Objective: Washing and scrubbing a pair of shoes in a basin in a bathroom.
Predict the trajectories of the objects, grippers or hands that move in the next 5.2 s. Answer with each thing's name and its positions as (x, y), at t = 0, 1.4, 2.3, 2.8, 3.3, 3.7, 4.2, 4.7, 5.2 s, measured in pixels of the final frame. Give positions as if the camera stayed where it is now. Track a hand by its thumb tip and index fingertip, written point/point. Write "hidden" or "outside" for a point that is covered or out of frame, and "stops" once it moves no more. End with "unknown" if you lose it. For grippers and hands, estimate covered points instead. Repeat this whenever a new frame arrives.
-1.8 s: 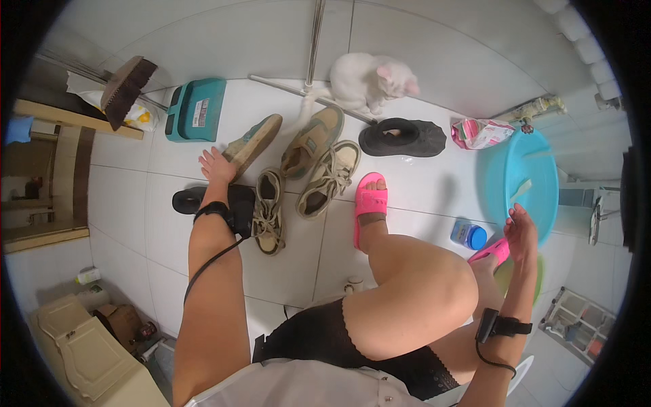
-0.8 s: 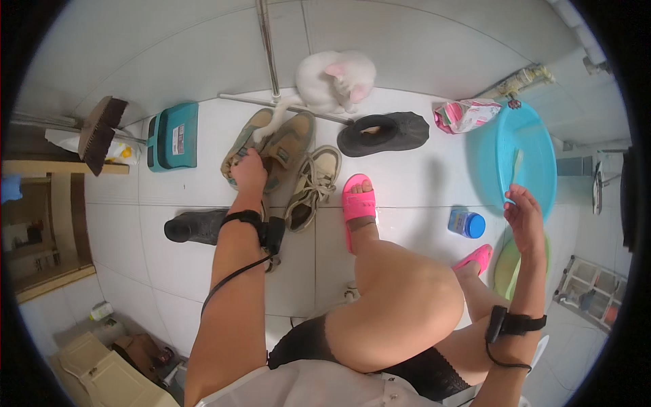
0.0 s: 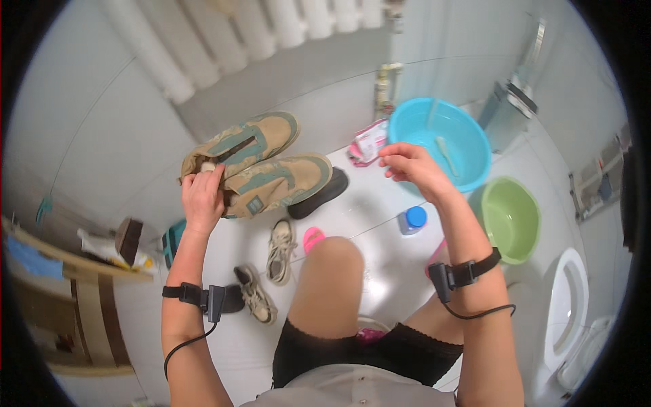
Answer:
tan and green canvas shoe: (244, 144) (377, 108) (351, 183) (353, 182) (341, 178) (361, 124) (356, 156) (358, 175) (359, 188)
tan and green canvas shoe: (277, 184) (394, 143) (387, 160) (383, 150) (379, 150) (388, 146) (376, 176) (374, 193) (380, 199)
left hand: (213, 190)/(221, 168) (357, 131)/(358, 116) (371, 146)/(374, 144) (370, 142)/(371, 139) (351, 153)/(358, 151) (349, 154)/(352, 154) (347, 167)/(352, 168) (359, 183)/(361, 186) (398, 219)/(400, 196)
right hand: (386, 158)/(382, 156) (449, 136)/(451, 143) (387, 150)/(387, 130) (394, 163)/(400, 133) (411, 158)/(413, 150) (440, 131)/(441, 130) (483, 121)/(483, 120) (495, 122)/(491, 121) (486, 124)/(482, 123)

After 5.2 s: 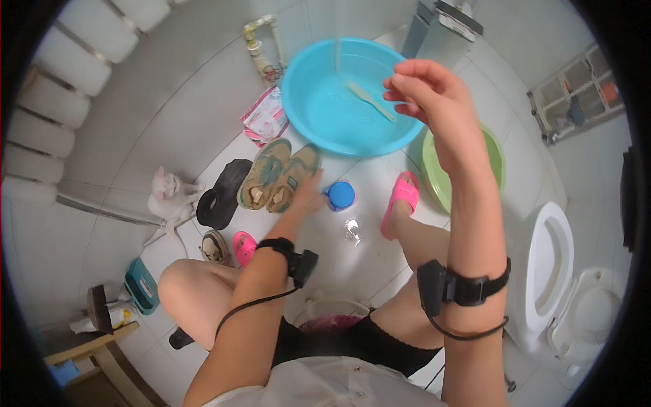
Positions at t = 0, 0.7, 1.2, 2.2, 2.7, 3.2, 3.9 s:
plastic jar with blue lid: (340, 195) (312, 210) (214, 151) (231, 140) stops
left hand: (324, 197)/(320, 170) (316, 224)/(313, 194) (228, 156)/(207, 144) (226, 219)/(219, 212) (250, 194)/(247, 186) (280, 201)/(266, 184) (269, 168)/(267, 147)
right hand: (402, 77)/(395, 75) (311, 73)/(312, 71) (288, 99)/(290, 99) (307, 66)/(307, 68) (345, 68)/(343, 72) (368, 72)/(365, 76) (395, 49)/(386, 49)

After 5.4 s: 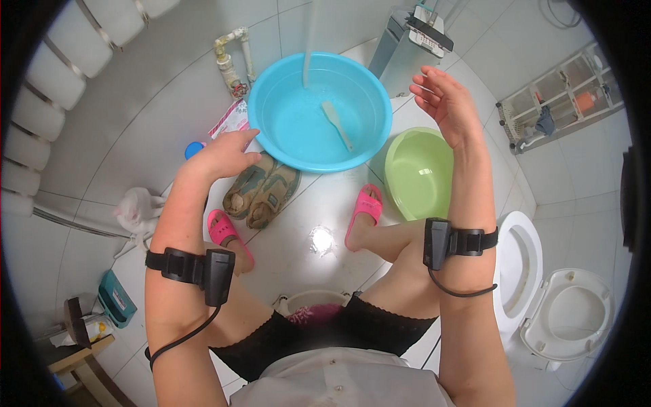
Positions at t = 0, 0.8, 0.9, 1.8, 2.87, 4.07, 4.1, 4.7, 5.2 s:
tan and green canvas shoe: (248, 186) (248, 186) (248, 186) (248, 186) (231, 190) (308, 112) (309, 115) (308, 114) (313, 119)
tan and green canvas shoe: (274, 195) (274, 195) (274, 195) (274, 195) (255, 207) (321, 119) (322, 121) (314, 108) (315, 103)
pale green scrub brush: (337, 125) (337, 125) (337, 125) (337, 125) (326, 123) (352, 106) (351, 106) (318, 105) (308, 118)
left hand: (257, 159)/(254, 133) (255, 157)/(255, 132) (251, 157)/(252, 132) (225, 171)/(225, 161) (228, 211)/(222, 209) (296, 138)/(294, 130) (298, 141)/(296, 133) (297, 137)/(297, 118) (295, 144)/(297, 126)
right hand: (432, 73)/(421, 70) (408, 70)/(396, 69) (401, 69)/(391, 68) (310, 75)/(305, 81) (330, 153)/(328, 147) (362, 125)/(361, 118) (362, 125)/(361, 118) (336, 123)/(331, 113) (323, 139)/(319, 129)

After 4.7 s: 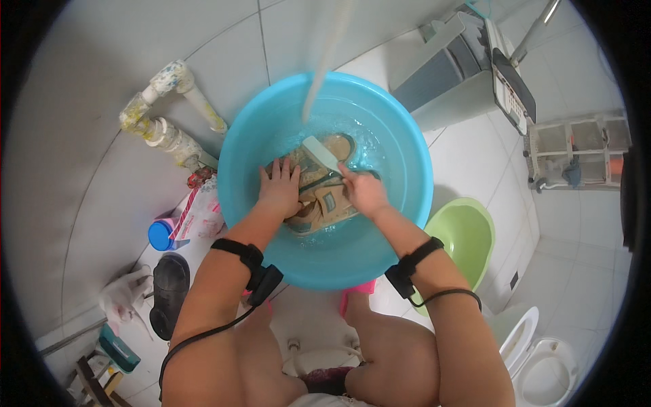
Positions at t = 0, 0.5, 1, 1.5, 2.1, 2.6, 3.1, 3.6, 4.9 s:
tan and green canvas shoe: (328, 203) (332, 204) (323, 200) (323, 200) (323, 200) (335, 191) (336, 194) (348, 187) (330, 181)
pale green scrub brush: (328, 158) (311, 179) (352, 145) (353, 151) (364, 194) (370, 162) (352, 166) (361, 169) (331, 191)
left hand: (295, 198)/(295, 167) (292, 204)/(294, 173) (295, 198)/(306, 171) (300, 200)/(300, 166) (300, 188)/(287, 160) (311, 198)/(327, 184) (315, 199)/(329, 182) (335, 210)/(329, 191) (309, 188)/(296, 176)
right hand: (350, 182)/(343, 163) (331, 206)/(326, 186) (364, 173)/(364, 156) (362, 179)/(360, 164) (354, 224)/(362, 206) (366, 192)/(375, 171) (364, 207)/(358, 177) (367, 199)/(366, 174) (350, 223)/(346, 199)

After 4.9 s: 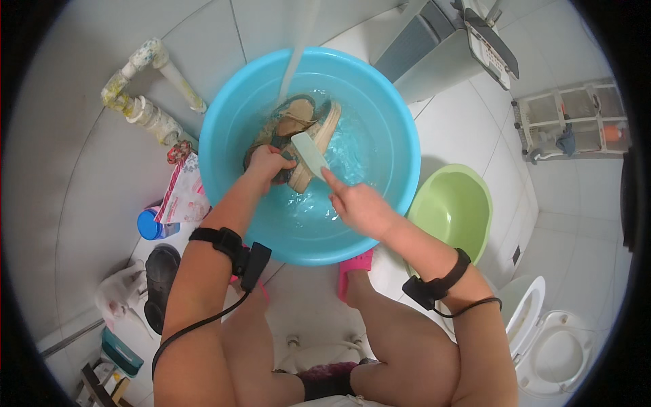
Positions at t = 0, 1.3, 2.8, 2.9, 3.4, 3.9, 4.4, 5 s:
tan and green canvas shoe: (279, 127) (283, 127) (290, 128) (293, 128) (296, 125) (293, 124) (294, 122) (302, 124)
tan and green canvas shoe: (310, 148) (315, 148) (288, 137) (288, 139) (299, 140) stops
pale green scrub brush: (314, 161) (326, 157) (303, 130) (311, 127) (296, 140) (316, 151) (331, 163) (324, 117)
left hand: (294, 163)/(281, 154) (287, 185)/(267, 136) (286, 166)/(287, 149) (288, 166)/(290, 149) (286, 160)/(283, 145) (284, 160)/(282, 144) (285, 160)/(279, 145) (280, 169)/(294, 136)
right hand: (337, 193)/(331, 169) (339, 193)/(334, 166) (333, 156)/(316, 132) (340, 153)/(325, 131) (315, 174)/(307, 147) (332, 182)/(331, 154) (344, 196)/(341, 168) (344, 148)/(342, 124)

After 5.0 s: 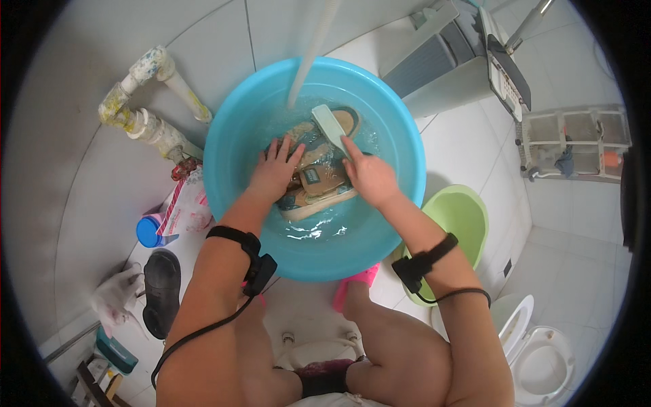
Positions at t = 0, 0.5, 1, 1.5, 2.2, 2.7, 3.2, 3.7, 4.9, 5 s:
tan and green canvas shoe: (310, 137) (324, 148) (307, 151) (306, 148) (314, 152) (314, 152) (302, 139) (293, 139) (283, 143) (283, 143)
tan and green canvas shoe: (320, 187) (320, 187) (320, 187) (320, 187) (364, 201) (385, 218) (367, 202) (344, 172) (330, 190) (318, 196)
pale green scrub brush: (333, 130) (340, 139) (337, 144) (335, 134) (351, 128) (378, 139) (333, 130) (330, 138) (321, 145) (322, 145)
left hand: (282, 178)/(298, 145) (295, 173)/(309, 157) (266, 147)/(262, 136) (280, 182)/(275, 146) (328, 206)/(331, 174) (324, 205)/(320, 166) (304, 191)/(281, 140) (306, 198)/(303, 163) (290, 195)/(292, 166) (292, 190)/(297, 165)
right hand: (351, 165)/(351, 139) (350, 162)/(348, 147) (352, 177)/(356, 152) (344, 164)/(346, 142) (364, 163)/(363, 136) (390, 178)/(388, 153) (344, 178)/(344, 143) (335, 180)/(338, 148) (328, 196)/(330, 157) (329, 190)/(329, 155)

